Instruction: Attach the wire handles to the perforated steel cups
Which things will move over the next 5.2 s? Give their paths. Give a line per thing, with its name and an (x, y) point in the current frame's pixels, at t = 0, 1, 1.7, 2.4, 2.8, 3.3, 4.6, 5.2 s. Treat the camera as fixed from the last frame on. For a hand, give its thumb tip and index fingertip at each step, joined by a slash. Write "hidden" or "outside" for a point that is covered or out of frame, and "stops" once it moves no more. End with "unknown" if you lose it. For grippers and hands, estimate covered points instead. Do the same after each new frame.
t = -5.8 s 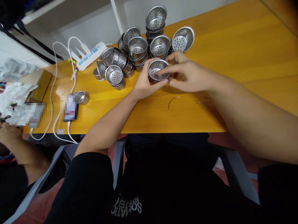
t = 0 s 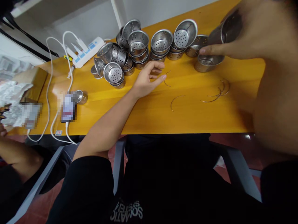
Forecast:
perforated steel cup: hidden (157, 66) (157, 70) (156, 66) (156, 67) (159, 67) (164, 68) (163, 70)
perforated steel cup: (233, 27) (263, 9) stops
perforated steel cup: (221, 35) (248, 25) stops
perforated steel cup: (213, 40) (234, 38) stops
curved wire handle: (166, 82) (167, 84) (170, 87) (177, 64) (177, 59) (168, 55) (167, 58) (168, 68)
left hand: (165, 77)/(163, 69) (162, 77)/(155, 56) (168, 80)/(159, 60) (165, 77)/(156, 55) (166, 79)/(156, 53) (166, 77)/(157, 53) (175, 81)/(164, 56) (172, 82)/(167, 60)
right hand: (207, 52)/(223, 22) (169, 81)/(167, 79) (172, 92)/(177, 86) (178, 67)/(176, 62) (181, 65)/(180, 58) (176, 65)/(176, 55) (172, 60)/(168, 57) (174, 73)/(171, 65)

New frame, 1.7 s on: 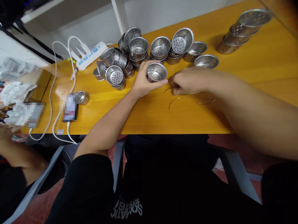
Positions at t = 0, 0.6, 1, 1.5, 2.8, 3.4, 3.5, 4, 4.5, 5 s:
perforated steel cup: (156, 73) (155, 70) (155, 71) (158, 70) (162, 71) (162, 73) (162, 73) (161, 73) (161, 72) (158, 70)
curved wire handle: (169, 89) (175, 68) (176, 63) (167, 59) (166, 62) (167, 72) (166, 73) (166, 72) (164, 73) (165, 66)
left hand: (166, 82)/(159, 64) (164, 80)/(156, 59) (165, 81)/(156, 57) (165, 80)/(157, 57) (174, 84)/(163, 60) (171, 85)/(166, 64) (171, 84)/(166, 64) (170, 83)/(166, 62) (169, 83)/(164, 63) (168, 78)/(159, 60)
right hand: (171, 94)/(175, 88) (176, 71)/(174, 66) (179, 69)/(179, 62) (175, 69)/(175, 60) (170, 64)/(166, 61) (172, 76)/(170, 68) (171, 77)/(169, 69) (172, 77)/(170, 69) (166, 79)/(168, 74) (173, 69)/(165, 66)

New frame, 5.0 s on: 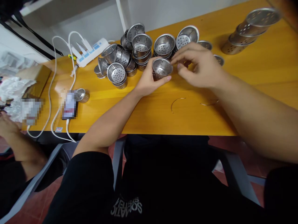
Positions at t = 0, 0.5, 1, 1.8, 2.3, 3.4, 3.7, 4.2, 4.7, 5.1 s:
perforated steel cup: (162, 68) (162, 69) (161, 69) (163, 67) (164, 57) stops
perforated steel cup: (218, 60) (218, 60) (218, 60) (218, 60) hidden (170, 74) (168, 72) (169, 71) (165, 73) (165, 69)
curved wire handle: (175, 101) (175, 101) (175, 101) (175, 101) (175, 101) (175, 101) (173, 103) (172, 100) (186, 65) (184, 58)
left hand: (171, 78)/(162, 58) (171, 77)/(163, 58) (168, 78)/(163, 56) (159, 74)/(155, 71) (160, 74)/(159, 74) (172, 88)/(171, 63) (171, 83)/(165, 62) (170, 84)/(164, 63) (171, 84)/(164, 63) (167, 78)/(165, 56)
right hand: (177, 67)/(169, 64) (170, 80)/(166, 63) (169, 79)/(162, 68) (168, 74)/(166, 67) (183, 56)/(179, 54) (186, 69)/(183, 68) (177, 104)/(174, 102) (174, 103)/(179, 97) (187, 70)/(185, 63) (189, 66)/(187, 58)

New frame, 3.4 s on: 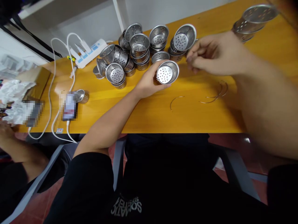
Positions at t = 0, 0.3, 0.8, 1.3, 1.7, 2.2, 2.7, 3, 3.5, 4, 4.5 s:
perforated steel cup: (167, 73) (164, 71) (165, 71) (161, 72) (162, 68) (161, 71) (163, 70) stops
curved wire handle: (174, 99) (172, 102) (171, 99) (184, 63) (182, 57) (181, 53) (170, 62) (170, 63) (169, 71) (167, 72) (166, 72)
left hand: (171, 86)/(169, 62) (170, 82)/(163, 61) (168, 83)/(163, 62) (169, 83)/(162, 62) (166, 77)/(163, 55) (169, 82)/(162, 57) (173, 82)/(162, 55) (174, 83)/(163, 57) (169, 80)/(166, 63) (170, 81)/(166, 61) (172, 81)/(166, 62)
right hand: (184, 67)/(181, 66) (176, 103)/(173, 100) (173, 102)/(178, 96) (185, 68)/(183, 62) (187, 64)/(186, 57) (184, 58)/(182, 52) (170, 64)/(168, 62) (171, 65)/(166, 62) (174, 72)/(169, 65) (173, 74)/(170, 66) (177, 77)/(173, 69)

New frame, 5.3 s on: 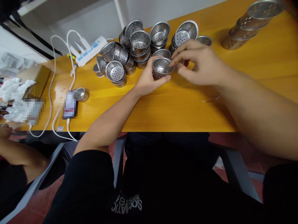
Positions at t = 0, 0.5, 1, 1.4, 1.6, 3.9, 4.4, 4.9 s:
perforated steel cup: (162, 67) (161, 66) (165, 51) (160, 52) stops
perforated steel cup: (263, 11) (263, 11) (263, 11) (263, 11) (263, 11) hidden hidden (210, 36)
perforated steel cup: (247, 26) (247, 26) (247, 26) (247, 26) (247, 26) hidden hidden (191, 47)
left hand: (170, 76)/(163, 58) (169, 75)/(162, 53) (163, 69)/(154, 60) (164, 71)/(157, 61) (163, 71)/(157, 62) (162, 76)/(162, 71) (162, 76)/(162, 71) (168, 79)/(167, 62)
right hand: (179, 72)/(174, 64) (173, 78)/(170, 64) (169, 59)/(165, 57) (166, 67)/(162, 56) (166, 67)/(163, 58) unknown

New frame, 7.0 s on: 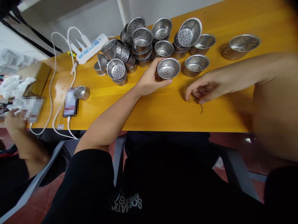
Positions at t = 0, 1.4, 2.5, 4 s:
curved wire handle: (195, 101) (182, 88) stops
curved wire handle: (201, 108) (195, 87) (198, 94) (198, 94)
curved wire handle: hidden (196, 66) (192, 63) (186, 55)
left hand: (171, 80)/(167, 60) (171, 79)/(165, 55) stops
right hand: (201, 88)/(199, 85) (191, 59)/(193, 59) (183, 59)/(186, 56) (186, 55)/(186, 50)

